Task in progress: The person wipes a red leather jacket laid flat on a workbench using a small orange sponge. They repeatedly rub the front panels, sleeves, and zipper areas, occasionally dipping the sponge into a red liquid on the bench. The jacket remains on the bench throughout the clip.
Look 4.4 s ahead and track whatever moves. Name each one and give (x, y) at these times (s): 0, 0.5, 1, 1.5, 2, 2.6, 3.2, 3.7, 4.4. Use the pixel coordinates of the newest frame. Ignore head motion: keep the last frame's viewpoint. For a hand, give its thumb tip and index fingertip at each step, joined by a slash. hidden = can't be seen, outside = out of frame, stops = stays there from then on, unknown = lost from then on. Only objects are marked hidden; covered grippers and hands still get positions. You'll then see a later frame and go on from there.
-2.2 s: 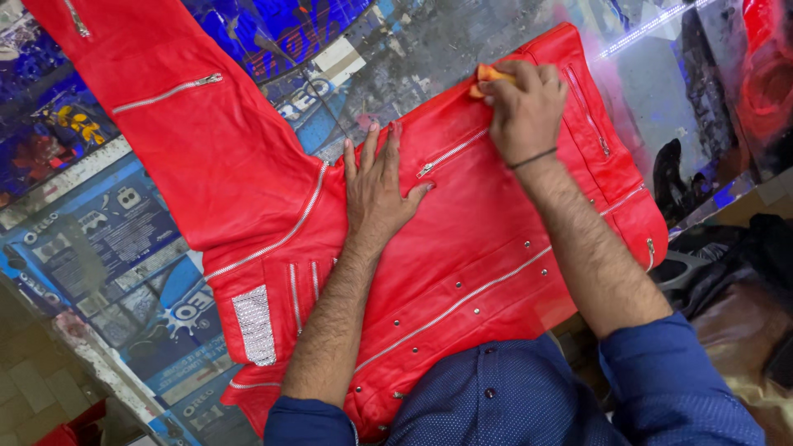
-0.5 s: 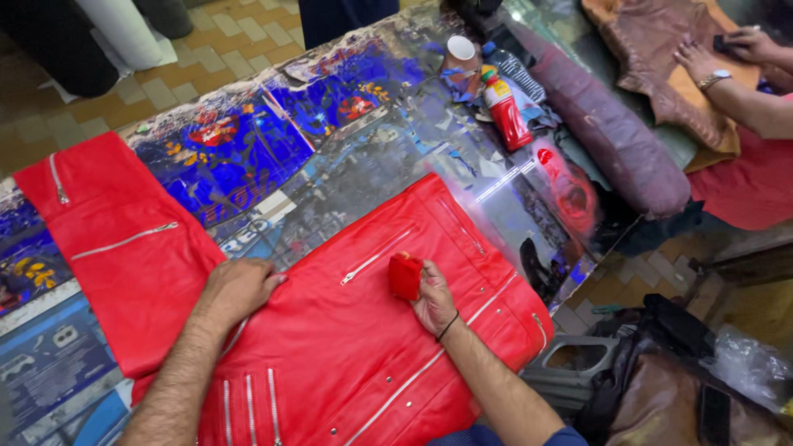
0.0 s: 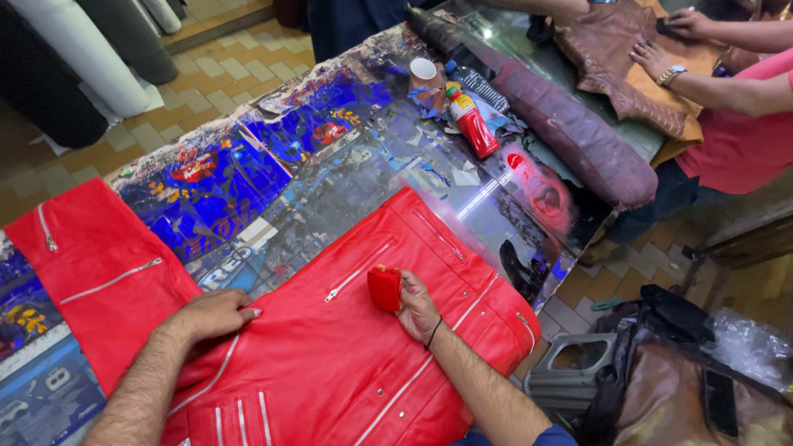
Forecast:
small orange sponge stained red: (385, 287) (401, 276) (418, 272) (456, 266) (538, 177) (537, 191) (549, 191) (544, 207) (494, 286)
left hand: (258, 313)/(248, 308) (263, 316)/(234, 302) (287, 332)/(262, 302) (299, 323)/(265, 295) (304, 321)/(270, 300) (305, 324)/(273, 306) (305, 325)/(273, 304) (307, 323)/(274, 304) (297, 325)/(264, 302)
right hand: (400, 285)/(390, 266) (415, 276)/(404, 255) (435, 271)/(414, 252) (474, 263)/(456, 247) (536, 182)/(535, 172) (546, 189)/(545, 178) (559, 197)/(552, 184) (551, 210)/(546, 204) (513, 294)/(504, 272)

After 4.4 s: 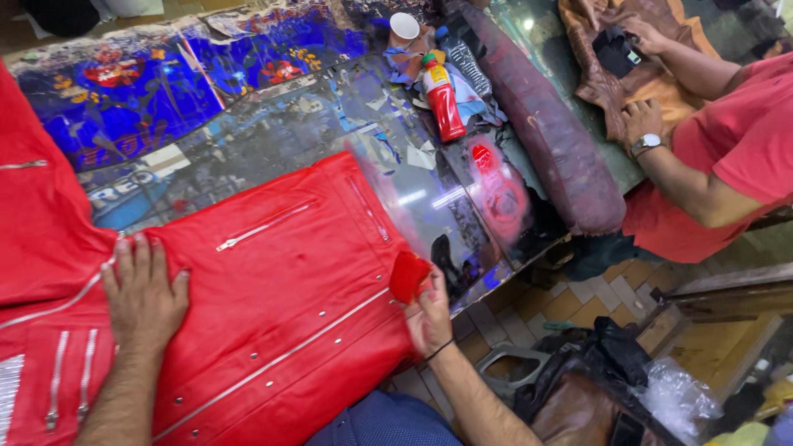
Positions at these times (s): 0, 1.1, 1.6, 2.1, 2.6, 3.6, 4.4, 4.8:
small orange sponge stained red: (409, 276) (374, 298) (377, 297) (376, 297) (379, 293) (230, 212) (253, 203) (260, 223)
red leather jacket: (186, 312) (199, 308) (195, 309) (205, 305) (205, 304) (183, 304) stops
left hand: (187, 268)/(154, 236) (140, 245)/(133, 229) (199, 247)/(204, 236) (233, 244)/(228, 242) (186, 274)/(176, 236) (204, 280)/(155, 231) stops
right hand: (424, 289)/(426, 265) (376, 309)/(387, 282) (381, 308)/(387, 291) (381, 306)/(387, 283) (385, 304)/(397, 278) (238, 220)/(213, 216) (261, 206)/(242, 210) (270, 234)/(257, 234)

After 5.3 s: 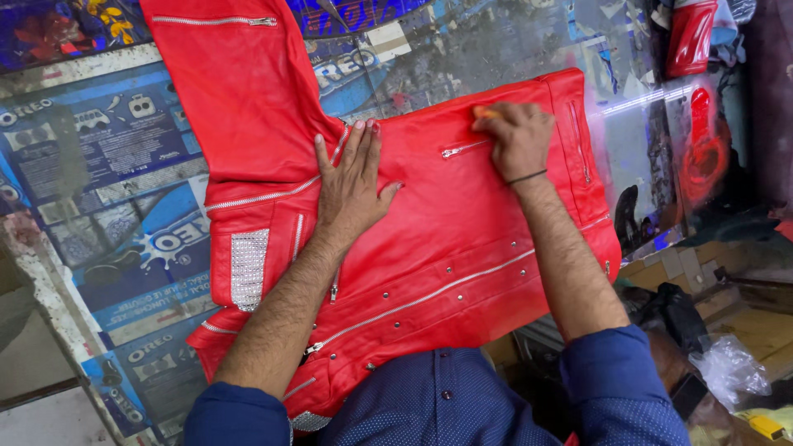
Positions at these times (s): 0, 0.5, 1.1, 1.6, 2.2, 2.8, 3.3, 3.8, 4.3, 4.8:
small orange sponge stained red: (484, 116) (429, 138) (389, 130) (375, 116) (444, 160) (408, 165) (345, 197) (332, 194) (345, 214) (309, 203)
left hand: (399, 187)/(375, 124) (374, 160)/(365, 101) (362, 187)/(333, 126) (360, 186)/(325, 121) (357, 219)/(321, 158) (345, 221)/(312, 177) (343, 237)/(295, 181) (343, 237)/(292, 183) (330, 256)/(268, 200) (330, 257)/(265, 198)
right hand: (492, 129)/(476, 125) (442, 157)/(434, 153) (393, 143)/(384, 136) (379, 134)/(368, 127) (449, 179)/(429, 167) (411, 182)/(391, 173) (353, 204)/(339, 193) (345, 206)/(330, 198) (356, 220)/(342, 215) (331, 212)/(305, 210)

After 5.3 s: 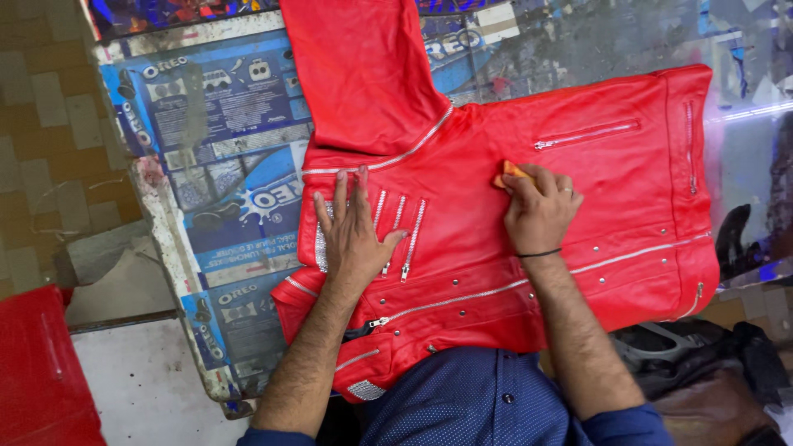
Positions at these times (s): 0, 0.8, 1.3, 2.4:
small orange sponge stained red: (511, 175) (478, 190) (536, 130) (458, 142)
left hand: (405, 236)/(359, 170) (400, 236)/(354, 172) (427, 136)/(403, 81) (400, 143)/(398, 101)
right hand: (503, 185)/(498, 180) (483, 200)/(472, 193) (534, 154)/(520, 142) (473, 149)/(460, 136)

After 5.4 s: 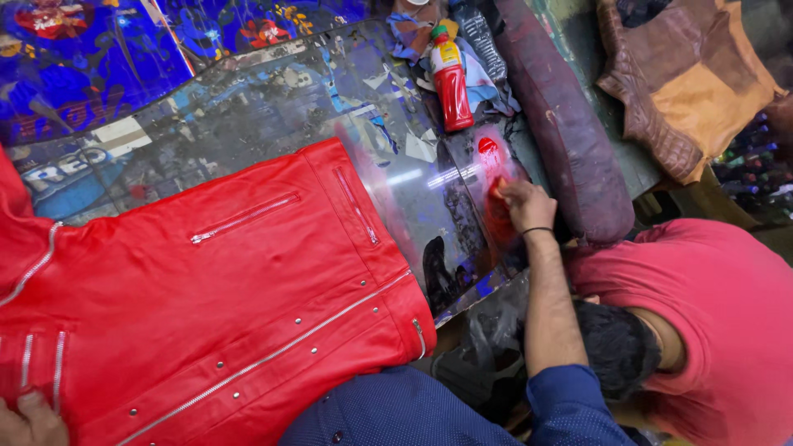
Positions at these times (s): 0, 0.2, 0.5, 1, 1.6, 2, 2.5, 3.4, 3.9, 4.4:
small orange sponge stained red: (499, 191) (512, 186) (500, 199) (404, 244) (392, 254) (301, 216) (238, 188) (250, 188) (275, 157) (203, 207)
left hand: (30, 371)/outside (34, 375)/outside (34, 371)/outside (146, 337)/(111, 319) (218, 330)/(188, 296) (256, 312)/(240, 279) (286, 304)/(274, 267) stops
right hand: (509, 194)/(506, 187) (522, 185)/(514, 181) (506, 203)/(504, 193) (419, 247)/(422, 231) (410, 264)/(406, 240) (305, 218)/(305, 203) (234, 190)/(240, 184) (250, 194)/(252, 189) (268, 165)/(270, 159) (218, 209)/(207, 207)

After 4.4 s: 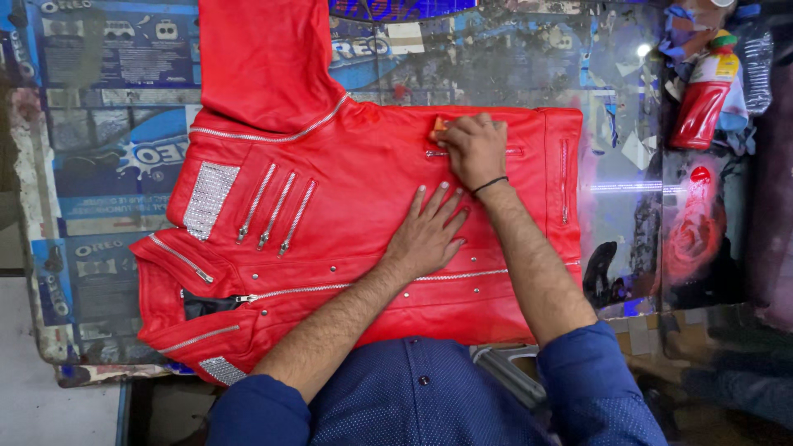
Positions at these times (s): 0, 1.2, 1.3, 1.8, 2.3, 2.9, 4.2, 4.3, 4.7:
small orange sponge stained red: (441, 130) (535, 114) (564, 111) (494, 103) (502, 119) (583, 186) (545, 187) (523, 207) (528, 233)
left hand: (461, 244)/(464, 209) (461, 244)/(464, 208) (462, 244)/(464, 207) (461, 244)/(463, 207) (461, 243)/(463, 208) (462, 243)/(465, 209) (482, 231)/(484, 189) stops
right hand: (450, 137)/(445, 132) (533, 127)/(535, 123) (556, 123)/(565, 113) (486, 109)/(483, 105) (505, 125)/(505, 120) (591, 181)/(599, 172) (544, 201)/(530, 196) (540, 214)/(529, 205) (541, 249)/(532, 240)

